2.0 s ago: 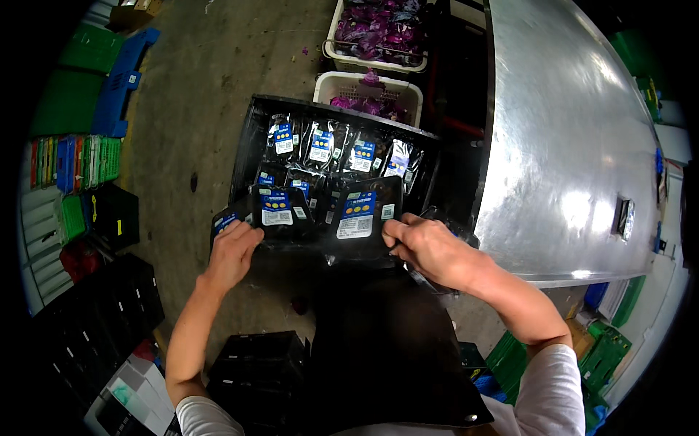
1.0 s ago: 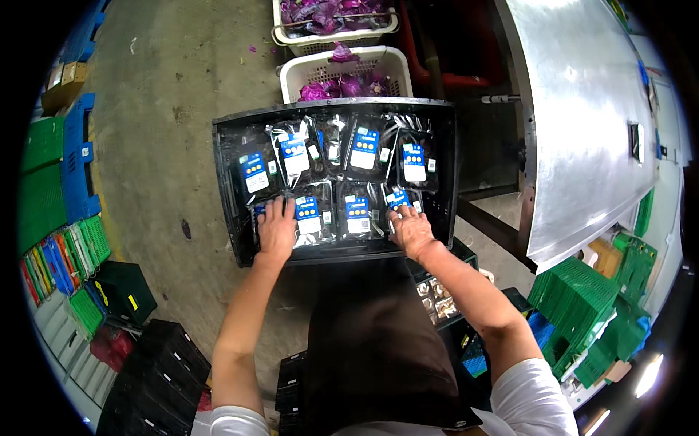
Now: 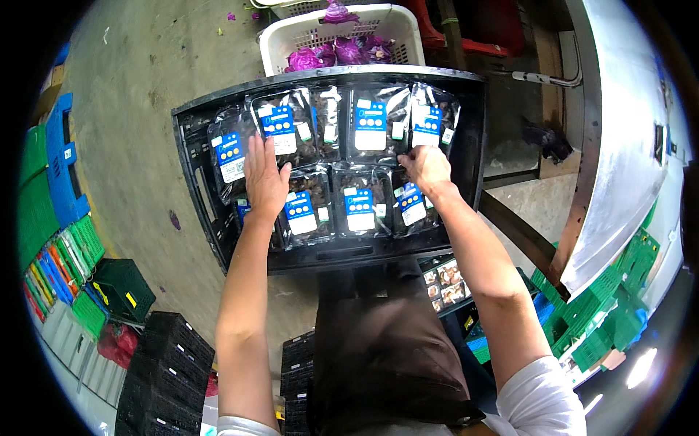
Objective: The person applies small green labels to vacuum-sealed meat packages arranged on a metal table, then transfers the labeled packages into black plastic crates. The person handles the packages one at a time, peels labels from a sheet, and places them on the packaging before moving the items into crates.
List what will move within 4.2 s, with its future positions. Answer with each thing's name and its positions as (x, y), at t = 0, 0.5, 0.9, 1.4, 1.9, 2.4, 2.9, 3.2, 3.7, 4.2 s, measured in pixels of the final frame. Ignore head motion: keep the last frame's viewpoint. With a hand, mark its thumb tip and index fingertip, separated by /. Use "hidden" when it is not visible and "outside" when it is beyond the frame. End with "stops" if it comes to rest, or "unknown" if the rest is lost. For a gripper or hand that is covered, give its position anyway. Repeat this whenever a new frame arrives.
black plastic crate: (331, 169) (331, 169) (331, 169) (333, 164) (346, 163) (405, 259) (364, 266) (347, 278) (330, 332) (371, 401)
sealed black package with blue label: (305, 207) (305, 207) (305, 207) (301, 209) (316, 217) (370, 331) (301, 338) (244, 340) (217, 410) outside
sealed black package with blue label: (363, 203) (363, 203) (363, 203) (364, 202) (372, 212) (463, 331) (378, 359) (308, 369) (271, 408) outside
sealed black package with blue label: (414, 203) (414, 203) (414, 203) (407, 198) (401, 198) (422, 303) (370, 311) (329, 316) (303, 342) (335, 378)
sealed black package with blue label: (247, 215) (247, 215) (247, 215) (249, 217) (269, 225) (290, 334) (232, 318) (181, 313) (152, 410) outside
sealed black package with blue label: (430, 121) (431, 126) (431, 126) (430, 124) (423, 126) (488, 237) (440, 243) (424, 265) (407, 320) (437, 358)
sealed black package with blue label: (376, 123) (376, 123) (375, 122) (364, 124) (379, 129) (396, 206) (386, 212) (394, 249) (392, 346) (425, 422)
left hand: (284, 163)/(266, 138) (239, 184)/(242, 184) (243, 188)/(247, 187) (197, 194)/(184, 191) (191, 175)/(194, 188) (123, 203)/(121, 225) (144, 129)/(128, 138) (166, 90)/(156, 79) (133, 79)/(145, 52) (146, 371)/(110, 266)
right hand: (401, 158)/(414, 162) (353, 188)/(355, 183) (328, 152)/(337, 155) (443, 210)/(452, 193) (462, 185)/(467, 183) (455, 268)/(454, 267) (440, 316)/(439, 312) (413, 375)/(413, 367) outside/(372, 425) outside

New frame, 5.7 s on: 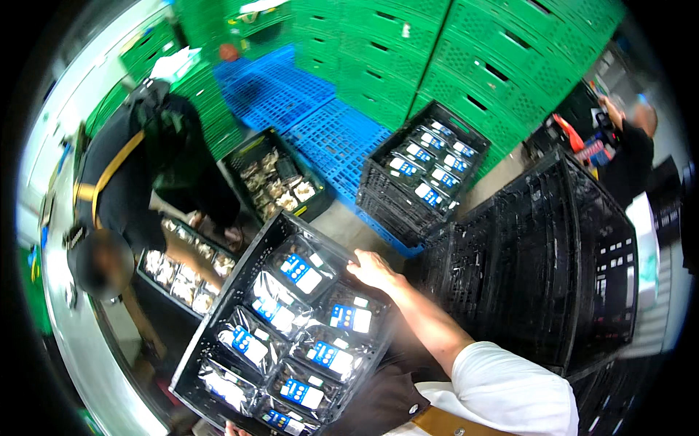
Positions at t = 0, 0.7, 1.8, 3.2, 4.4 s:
black plastic crate: (289, 332) (344, 180) (391, 183) (455, 164) (454, 153)
sealed black package with blue label: (303, 392) (363, 174) (424, 148) (452, 110) hidden
sealed black package with blue label: (331, 356) (388, 172) (437, 159) (474, 130) hidden
sealed black package with blue label: (349, 314) (416, 148) (454, 136) (483, 114) hidden
sealed black package with blue label: (283, 421) (330, 207) (402, 180) (445, 136) hidden
sealed black package with blue label: (300, 270) (382, 108) (418, 110) (454, 91) hidden
sealed black package with blue label: (275, 312) (353, 128) (398, 126) (441, 102) hidden
left hand: (240, 422)/(246, 429) (255, 226)/(253, 238) (342, 126)/(339, 125) (391, 117)/(385, 111) (139, 271)/(151, 275)
right hand: (349, 264)/(355, 256) (421, 108)/(426, 111) (461, 172)/(459, 181) (508, 154)/(506, 162) (476, 128)/(488, 126)

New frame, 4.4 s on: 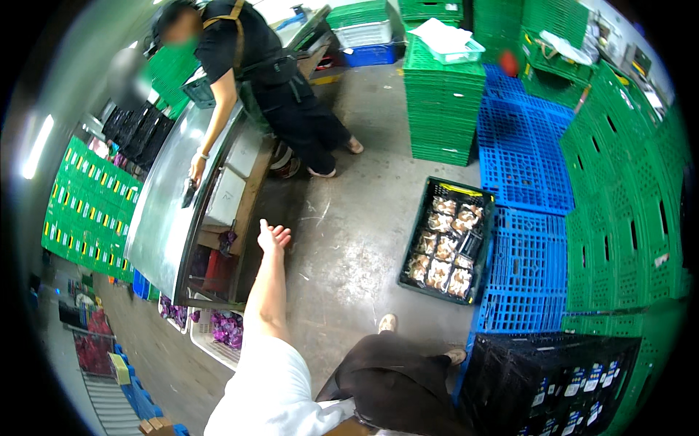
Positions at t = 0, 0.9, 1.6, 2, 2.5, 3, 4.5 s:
sealed black package with blue label: (189, 193) (189, 193) (190, 200) (273, 207) (450, 359) (565, 420) (582, 409)
left hand: (263, 219)/(273, 226) (187, 232)/(194, 236) (190, 209)/(195, 210) (264, 219)/(263, 223) (411, 340)/(397, 338) (464, 322)/(459, 322) (458, 372)/(454, 364)
right hand: (570, 430)/(576, 435) (479, 256)/(477, 251) (352, 298)/(357, 295) (329, 267)/(330, 269) (443, 371)/(437, 365) (548, 431)/(541, 426) (562, 424)/(565, 425)

